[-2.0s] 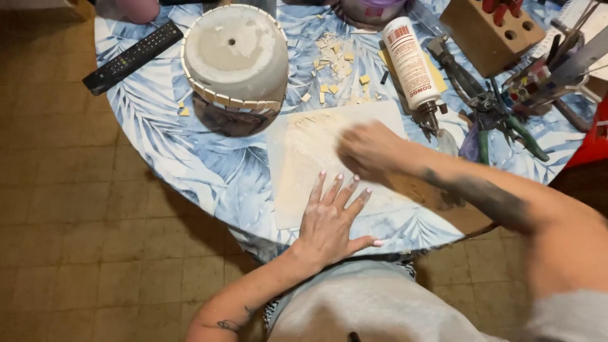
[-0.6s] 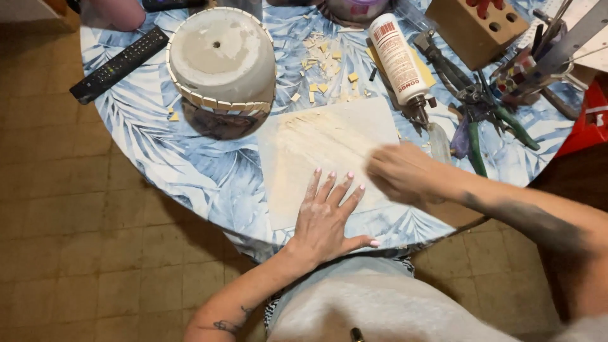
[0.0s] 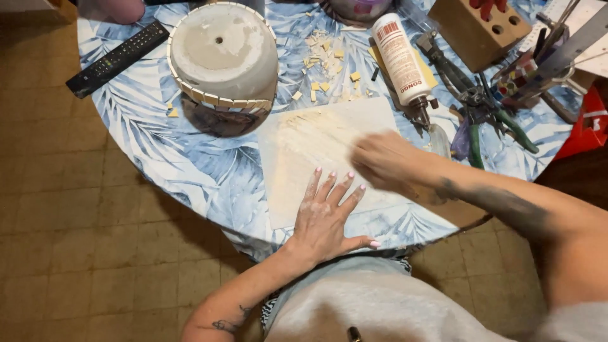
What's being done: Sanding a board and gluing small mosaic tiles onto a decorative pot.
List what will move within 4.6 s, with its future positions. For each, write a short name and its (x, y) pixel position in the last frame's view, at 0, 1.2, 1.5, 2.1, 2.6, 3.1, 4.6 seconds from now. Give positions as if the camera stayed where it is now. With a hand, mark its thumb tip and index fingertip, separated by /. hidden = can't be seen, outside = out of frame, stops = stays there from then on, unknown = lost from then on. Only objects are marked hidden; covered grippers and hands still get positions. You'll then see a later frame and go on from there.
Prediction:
small yellow mosaic tile: hidden hidden hidden hidden (370, 171) (370, 170) (373, 183)
left hand: (378, 247)/(363, 188) (382, 246)/(366, 187) (380, 246)/(366, 187) (380, 246)/(366, 188) (377, 185)/(374, 155) (370, 179)/(372, 157) (373, 191)/(380, 182)
right hand: (356, 167)/(364, 164) (289, 128)/(296, 125) (398, 190)/(405, 193) (400, 194)/(405, 190) (374, 162)/(377, 186) (374, 160)/(375, 186) (383, 181)/(373, 175)

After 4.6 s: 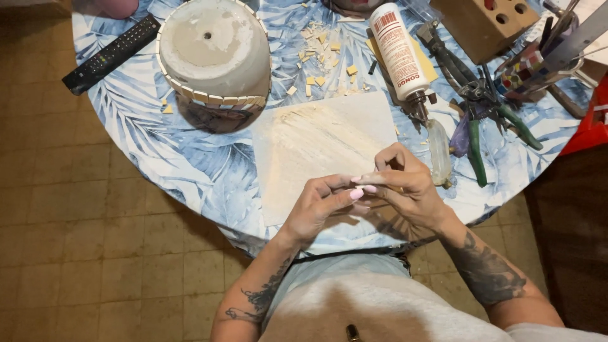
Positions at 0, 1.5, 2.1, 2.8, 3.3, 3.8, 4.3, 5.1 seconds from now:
white glue bottle with red label: (399, 55) (480, 95) (483, 108) (481, 110) (483, 107) (483, 108) (389, 52) (398, 58)
small yellow mosaic tile: (359, 185) (351, 175) (354, 176) (352, 178) (355, 180) (356, 182) (355, 180) (357, 185)
left hand: (359, 193)/(367, 184) (356, 182)/(347, 171) (357, 183)/(347, 170) (355, 186)/(345, 172) (356, 186)/(347, 173) (361, 189)/(347, 175) (365, 190)/(348, 174) (368, 194)/(352, 177)
right hand: (368, 183)/(358, 178) (435, 156)/(494, 88) (430, 159)/(477, 107) (431, 154)/(438, 154) (433, 161)/(499, 114) (435, 159)/(503, 107) (408, 78)/(418, 60) (380, 182)/(370, 163)

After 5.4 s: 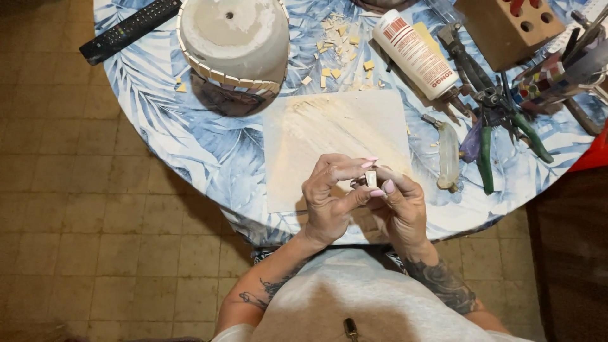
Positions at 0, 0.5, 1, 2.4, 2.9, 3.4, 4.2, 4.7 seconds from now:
grey pot with mosaic tiles: (234, 48) (234, 48) (234, 48) (234, 35) (220, 29) (206, 76) (319, 133) (320, 133)
small yellow mosaic tile: (371, 179) (382, 195) (379, 199) hidden hidden hidden hidden hidden
left hand: (381, 189)/(369, 169) (391, 207)/(376, 190) (388, 211)/(371, 191) (240, 99)/(196, 42) (242, 109)/(165, 41) (246, 164)/(208, 126) (298, 192)/(304, 156) (293, 200)/(300, 192)
right hand: (385, 186)/(378, 172) (383, 203)/(383, 186) (382, 202)/(377, 188) outside outside outside (355, 231)/(352, 215) (343, 223)/(340, 209)

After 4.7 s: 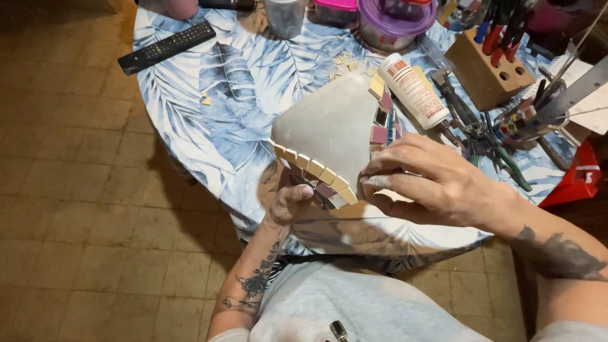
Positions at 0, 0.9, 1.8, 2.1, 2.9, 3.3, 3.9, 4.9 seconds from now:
left hand: (304, 202)/(312, 193) (310, 195)/(324, 189) (309, 190)/(321, 157) (307, 190)/(320, 169) (305, 194)/(316, 190) (302, 199)/(306, 193) (300, 197)/(307, 184) (302, 201)/(305, 194)
right hand: (366, 197)/(366, 182) (377, 205)/(371, 189) (380, 218)/(379, 173) (371, 210)/(370, 184) (359, 201)/(366, 192) (360, 200)/(366, 193) (386, 224)/(393, 190) (369, 188)/(370, 197)

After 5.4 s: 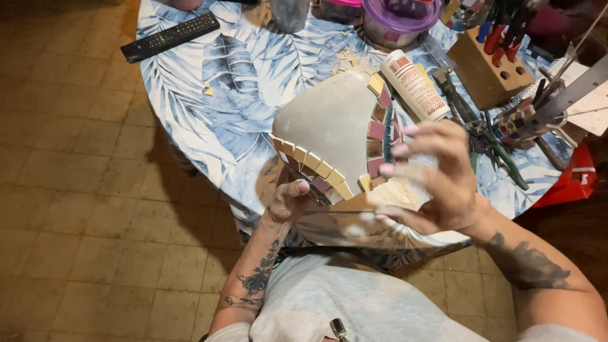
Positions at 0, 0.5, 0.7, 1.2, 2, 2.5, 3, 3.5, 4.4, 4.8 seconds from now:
grey pot with mosaic tiles: (337, 139) (342, 142) (341, 143) (341, 142) (344, 145) (345, 148) stops
small yellow mosaic tile: (365, 182) (367, 187) (365, 189) (367, 188) (375, 199) (382, 200) (377, 200) (375, 197) (382, 208) (389, 206)
left hand: (308, 184)/(325, 157) (306, 194)/(314, 182) (308, 191)/(320, 179) (303, 198)/(309, 189) (305, 202)/(312, 192) (310, 206)/(314, 194) (310, 204)/(313, 195) (308, 204)/(313, 195) (313, 199)/(328, 192) (313, 206)/(317, 198)
right hand: (379, 214)/(386, 169) (371, 187)/(395, 191) (373, 190)/(381, 197) (378, 196)/(379, 204) (371, 211)/(388, 173) (378, 210)/(394, 173) (381, 206)/(408, 206) (380, 201)/(387, 213) (375, 225)/(387, 195) (381, 219)/(391, 199)

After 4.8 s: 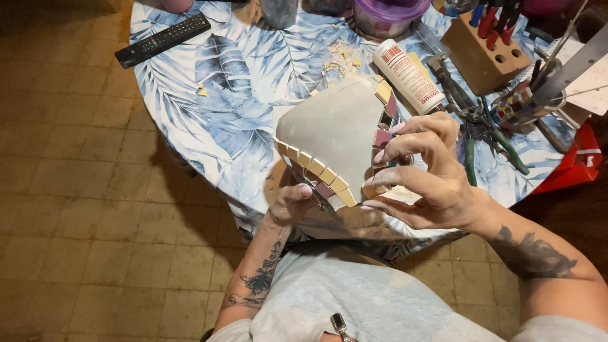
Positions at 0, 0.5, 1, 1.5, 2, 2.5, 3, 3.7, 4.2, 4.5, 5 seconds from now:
grey pot with mosaic tiles: (337, 143) (337, 142) (336, 142) (338, 143) (337, 142) (336, 131) (310, 89) (239, 28) (245, 28) (249, 32) (250, 31)
small yellow mosaic tile: (369, 191) (370, 189) (366, 190) (366, 189) (363, 186) (360, 180) (332, 137) (270, 86) hidden hidden hidden
left hand: (306, 199)/(309, 190) (310, 190)/(328, 168) (305, 192)/(317, 184) (308, 189)/(323, 162) (302, 203)/(306, 189) (308, 173)/(317, 159) (291, 128)/(288, 105) (232, 91)/(229, 43) (234, 91)/(226, 28) (237, 92)/(217, 26) (303, 145)/(291, 109)
right hand: (362, 205)/(370, 184) (365, 199)/(373, 181) (374, 222)/(397, 164) (369, 245)/(374, 199) (362, 242)/(370, 196) (412, 115)/(389, 98) (335, 95)/(344, 73) (280, 55)/outside (284, 70)/outside (287, 73)/outside (312, 92)/(316, 87)

